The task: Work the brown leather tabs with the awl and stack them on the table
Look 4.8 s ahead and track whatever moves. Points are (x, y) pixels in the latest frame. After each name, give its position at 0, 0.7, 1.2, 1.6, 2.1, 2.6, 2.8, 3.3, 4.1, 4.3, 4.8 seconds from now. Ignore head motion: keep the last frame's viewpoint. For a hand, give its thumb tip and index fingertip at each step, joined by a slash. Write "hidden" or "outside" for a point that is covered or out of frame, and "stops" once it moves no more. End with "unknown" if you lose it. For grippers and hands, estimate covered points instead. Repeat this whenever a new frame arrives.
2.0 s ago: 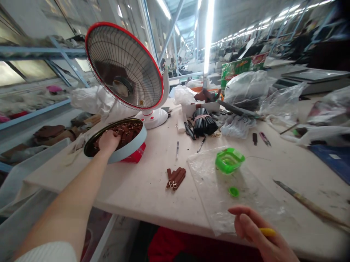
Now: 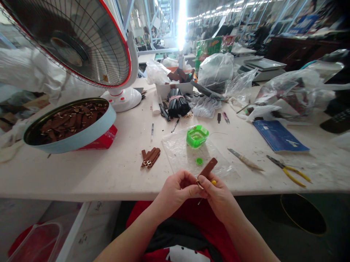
yellow-handled awl: (211, 186) (210, 185) (211, 185) (213, 188) (213, 185) (214, 191) (216, 193) (216, 191) (214, 194) (213, 189) (211, 184)
brown leather tab with metal clasp: (207, 170) (204, 172) (203, 171) (209, 173) (208, 169) (214, 174) (215, 176) (214, 178) (215, 180) (209, 175) (203, 173)
left hand: (203, 189)/(196, 185) (202, 187)/(194, 189) (200, 187)/(194, 187) (199, 185)/(195, 185) (199, 183)/(196, 182) (204, 189)/(197, 186) (205, 189)/(196, 188) (203, 185)/(194, 188) (199, 185)/(191, 188) (198, 185)/(191, 189) (194, 185)/(191, 187)
right hand: (199, 177)/(197, 178) (199, 177)/(200, 186) (199, 177)/(199, 183) (200, 178)/(198, 183) (201, 174)/(201, 181) (200, 179)/(200, 184) (202, 182)/(201, 187) (201, 182)/(198, 187) (199, 182)/(199, 186) (198, 180)/(198, 184) (200, 174)/(203, 185)

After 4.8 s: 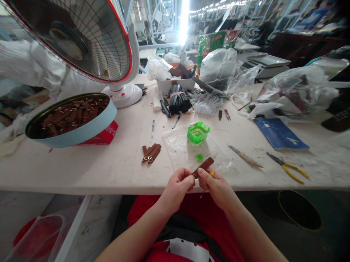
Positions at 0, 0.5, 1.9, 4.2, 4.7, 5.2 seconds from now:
yellow-handled awl: (211, 178) (212, 170) (232, 163) hidden (208, 177) (207, 179)
brown leather tab with metal clasp: (203, 167) (204, 161) (196, 158) hidden hidden hidden
left hand: (194, 178)/(192, 181) (198, 173)/(195, 175) (191, 168)/(189, 171) unknown
right hand: (200, 168)/(203, 179) (200, 163)/(201, 171) (253, 151)/(232, 156) unknown

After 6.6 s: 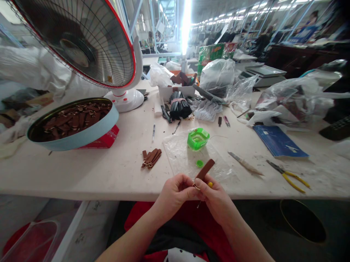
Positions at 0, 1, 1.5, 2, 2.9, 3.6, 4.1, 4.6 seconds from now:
yellow-handled awl: (208, 187) (211, 189) (219, 168) (218, 162) (217, 188) (197, 182) stops
brown leather tab with metal clasp: (205, 170) (208, 176) (193, 164) (189, 161) (203, 172) (179, 165) hidden hidden
left hand: (200, 189)/(191, 189) (196, 186)/(193, 189) (188, 173)/(186, 177) (185, 170)/(182, 173) (193, 183)/(190, 184) (168, 173)/(168, 175) (97, 130)/(100, 132) (75, 116)/(74, 121)
right hand: (196, 179)/(194, 181) (197, 180)/(196, 184) (225, 156)/(214, 160) (223, 153)/(215, 156) (213, 175)/(207, 182) (186, 177)/(186, 177) unknown

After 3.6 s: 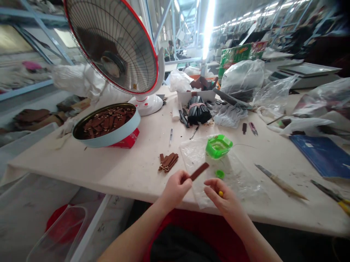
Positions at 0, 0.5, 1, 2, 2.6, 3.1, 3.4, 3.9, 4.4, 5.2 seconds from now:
yellow-handled awl: (219, 194) (220, 193) (220, 192) (237, 203) (235, 200) (237, 204) (235, 202) (239, 205) (245, 193) (252, 178)
brown leather tab with metal clasp: hidden hidden (103, 116) (237, 185) (232, 183) (236, 187) (228, 184) (236, 188) (225, 180) (212, 170)
left hand: (187, 179)/(187, 181) (125, 131)/(126, 133) (108, 119)/(107, 123) (225, 198)/(218, 201) (226, 203)/(220, 201) (227, 207)/(215, 204) (226, 205)/(215, 203) (221, 197)/(216, 199) (214, 191)/(212, 193) (206, 180)/(203, 182)

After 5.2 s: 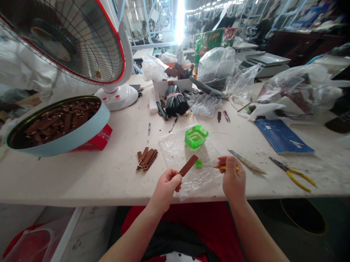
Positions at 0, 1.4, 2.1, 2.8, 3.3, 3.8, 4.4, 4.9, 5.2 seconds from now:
yellow-handled awl: (224, 168) (203, 196) (198, 183) (196, 191) (193, 199) (214, 201) (211, 196) (208, 200) (214, 203)
brown leather tab with metal clasp: (188, 166) (198, 182) hidden hidden hidden hidden hidden hidden hidden
brown leather tab with metal clasp: hidden hidden hidden hidden (167, 180) (210, 180) (206, 175) (204, 180) (210, 183)
left hand: (182, 177)/(179, 180) (187, 195)/(185, 196) (74, 136)/(77, 135) (42, 118)/(38, 120) (166, 173)/(160, 171) (197, 201)/(188, 202) (192, 196)/(189, 202) (198, 205)/(187, 203) (198, 203)/(189, 202)
right hand: (232, 158)/(220, 161) (187, 194)/(187, 196) (184, 178)/(185, 177) unknown

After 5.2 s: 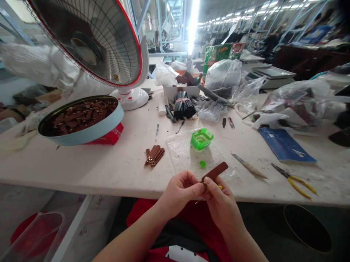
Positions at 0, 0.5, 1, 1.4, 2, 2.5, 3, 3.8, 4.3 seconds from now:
yellow-handled awl: (218, 189) (219, 191) (212, 181) (226, 165) (228, 162) (229, 173) (216, 180) (207, 176) hidden
brown leather tab with metal clasp: (215, 172) (218, 174) (207, 167) (198, 160) (195, 158) (203, 163) (208, 170) (143, 155) hidden
left hand: (205, 186)/(196, 188) (207, 185)/(199, 186) (202, 179)/(199, 181) (193, 170)/(191, 173) (193, 168)/(191, 172) (199, 175)/(196, 178) (199, 181)/(196, 183) (143, 156)/(142, 159) (88, 117)/(83, 118)
right hand: (206, 178)/(203, 177) (206, 181)/(205, 185) (203, 173)/(202, 179) (232, 154)/(224, 158) (238, 153)/(228, 158) (251, 159)/(235, 165) (206, 172)/(206, 182) (190, 169)/(191, 166) unknown

